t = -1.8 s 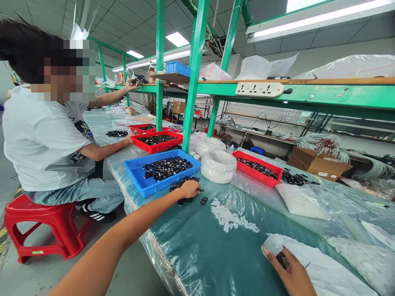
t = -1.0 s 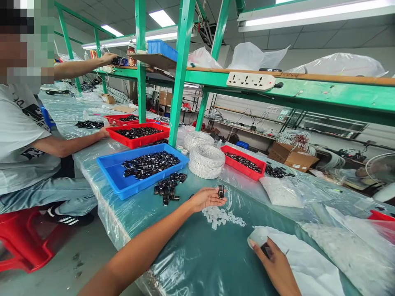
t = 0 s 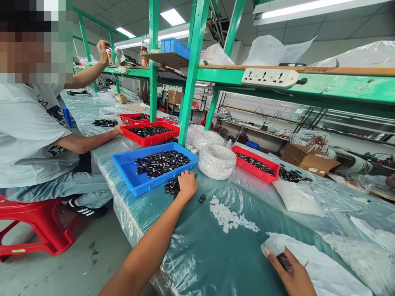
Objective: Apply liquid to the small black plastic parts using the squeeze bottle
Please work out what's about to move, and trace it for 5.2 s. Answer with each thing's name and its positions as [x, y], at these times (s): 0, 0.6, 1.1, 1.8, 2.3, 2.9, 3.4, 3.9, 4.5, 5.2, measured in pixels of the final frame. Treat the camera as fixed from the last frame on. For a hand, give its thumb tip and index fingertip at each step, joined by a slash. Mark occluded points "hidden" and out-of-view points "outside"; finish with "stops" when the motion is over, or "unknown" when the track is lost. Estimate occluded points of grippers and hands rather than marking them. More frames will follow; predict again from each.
translucent squeeze bottle: [273, 246] [273, 245] [273, 246] [274, 245] [274, 245] [284, 245] [270, 244] [288, 248] [281, 250] [280, 254]
small black plastic part: [202, 198] [212, 184] [222, 181] [226, 184] [226, 188] [244, 215] [250, 234] [246, 234] [245, 232] [246, 239]
left hand: [198, 181]/[198, 178] [215, 189]/[215, 184] [226, 185]/[224, 179] [227, 184]/[230, 177] [229, 188]/[228, 183] [246, 220]/[240, 211] [257, 246]/[262, 241] [254, 247]/[256, 240] [256, 247]/[252, 239] [255, 251]/[252, 242]
right hand: [268, 251]/[271, 247] [268, 251]/[269, 247] [268, 251]/[269, 248] [269, 250]/[270, 249] [270, 249]/[270, 249] [274, 246]/[277, 238] [268, 249]/[264, 235] [295, 252]/[290, 255] [289, 251]/[289, 257] [280, 249]/[277, 244]

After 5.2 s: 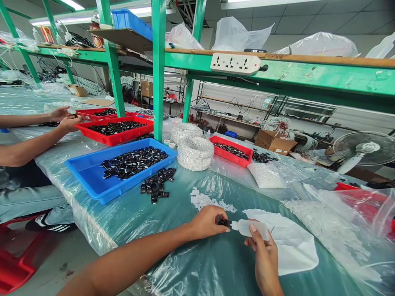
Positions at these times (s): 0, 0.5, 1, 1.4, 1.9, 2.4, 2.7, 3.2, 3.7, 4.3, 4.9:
right hand: [251, 225]/[249, 221] [251, 227]/[251, 223] [248, 229]/[250, 223] [249, 230]/[252, 224] [252, 230]/[255, 224] [251, 229]/[252, 222] [252, 228]/[252, 223] [259, 227]/[256, 221] [252, 229]/[255, 222] [253, 227]/[253, 220] [265, 220]/[256, 218]

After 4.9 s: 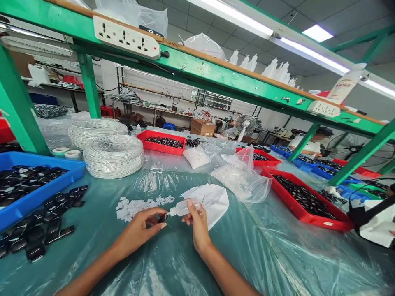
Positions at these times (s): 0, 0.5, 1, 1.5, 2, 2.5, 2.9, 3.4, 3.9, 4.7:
translucent squeeze bottle: [185, 208] [185, 209] [185, 212] [183, 216] [186, 213] [187, 212] [185, 215] [189, 211] [185, 214] [188, 212]
left hand: [166, 222]/[169, 215] [165, 226]/[168, 218] [166, 230]/[166, 223] [166, 229]/[163, 222] [164, 225]/[171, 217] [167, 228]/[167, 221] [166, 230]/[165, 222] [167, 228]/[167, 219] stops
right hand: [190, 201]/[185, 203] [190, 203]/[187, 212] [184, 212]/[185, 204] [179, 218]/[183, 210] [185, 212]/[187, 205] [186, 211]/[188, 205] [180, 218]/[185, 208] [190, 209]/[188, 203] [183, 215]/[186, 207] [188, 210]/[188, 204]

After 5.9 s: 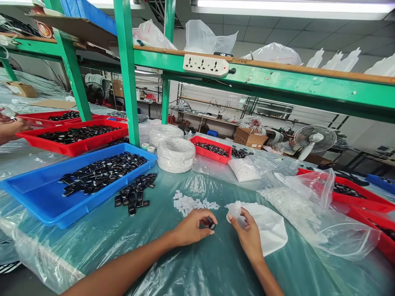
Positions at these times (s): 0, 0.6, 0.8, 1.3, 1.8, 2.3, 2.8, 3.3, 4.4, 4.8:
translucent squeeze bottle: [235, 212] [238, 212] [236, 218] [236, 219] [231, 221] [231, 222] [237, 214] [231, 211] [227, 215] [227, 215]
small black plastic part: [209, 223] [208, 216] [206, 215] [205, 213] [206, 216] [207, 216] [206, 214] [208, 220] [209, 228] [209, 224]
pink-handled needle tool: hidden hidden hidden hidden hidden hidden hidden hidden [251, 213] [254, 238]
left hand: [214, 233]/[217, 226] [213, 225]/[214, 218] [212, 224]/[213, 217] [210, 219]/[210, 212] [210, 222]/[212, 216] [210, 223]/[212, 215] [211, 224]/[213, 216] [214, 232]/[216, 223] [216, 243]/[215, 230] [216, 236]/[213, 225]
right hand: [232, 216]/[235, 207] [235, 216]/[238, 205] [238, 219]/[233, 208] [239, 216]/[234, 216] [234, 219]/[227, 215] [235, 220]/[230, 214] [240, 217]/[239, 209] [230, 216]/[234, 208] [253, 215]/[256, 207] [240, 236]/[235, 231]

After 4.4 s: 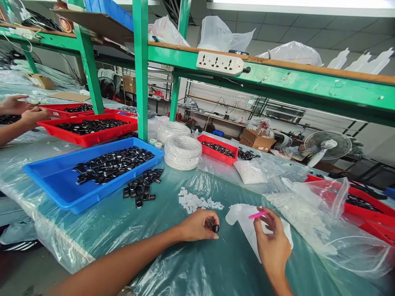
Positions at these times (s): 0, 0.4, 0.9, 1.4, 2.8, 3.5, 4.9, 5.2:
pink-handled needle tool: [257, 215] [260, 241] [253, 240] [247, 238] [231, 257] [247, 239] stops
left hand: [220, 241]/[219, 229] [221, 235]/[218, 224] [221, 229]/[220, 222] [218, 228]/[219, 222] [213, 224]/[218, 220] [216, 224]/[218, 219] [216, 230]/[226, 227] [213, 229]/[226, 230]
right hand: [259, 218]/[263, 210] [246, 238]/[241, 232] [239, 238]/[234, 231] [235, 238]/[230, 232] [224, 246]/[219, 238] [235, 236]/[230, 232] stops

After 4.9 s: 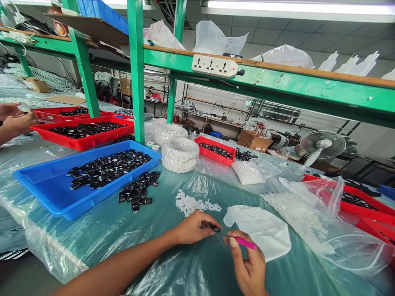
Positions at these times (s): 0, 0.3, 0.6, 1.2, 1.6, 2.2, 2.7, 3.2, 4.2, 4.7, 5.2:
small black plastic part: [214, 228] [212, 229] [213, 228] [213, 228] [221, 245] [224, 240] [220, 234] [217, 212] [207, 214] [205, 211] [197, 198]
pink-handled needle tool: [244, 243] [244, 241] [241, 246] [264, 243] [253, 231] [242, 214] stops
left hand: [214, 232]/[224, 230] [211, 232]/[224, 233] [213, 231]/[224, 231] [217, 235]/[224, 233] [221, 256]/[229, 250] [224, 249]/[233, 244] [219, 241]/[229, 232] [220, 216]/[224, 211] [210, 215]/[211, 226] [206, 210]/[203, 223] [201, 198]/[205, 209]
right hand: [232, 243]/[229, 238] [232, 241]/[228, 238] [230, 243]/[226, 238] [251, 234]/[247, 226] [264, 233]/[257, 222] [217, 233]/[208, 223] [200, 213]/[195, 206] unknown

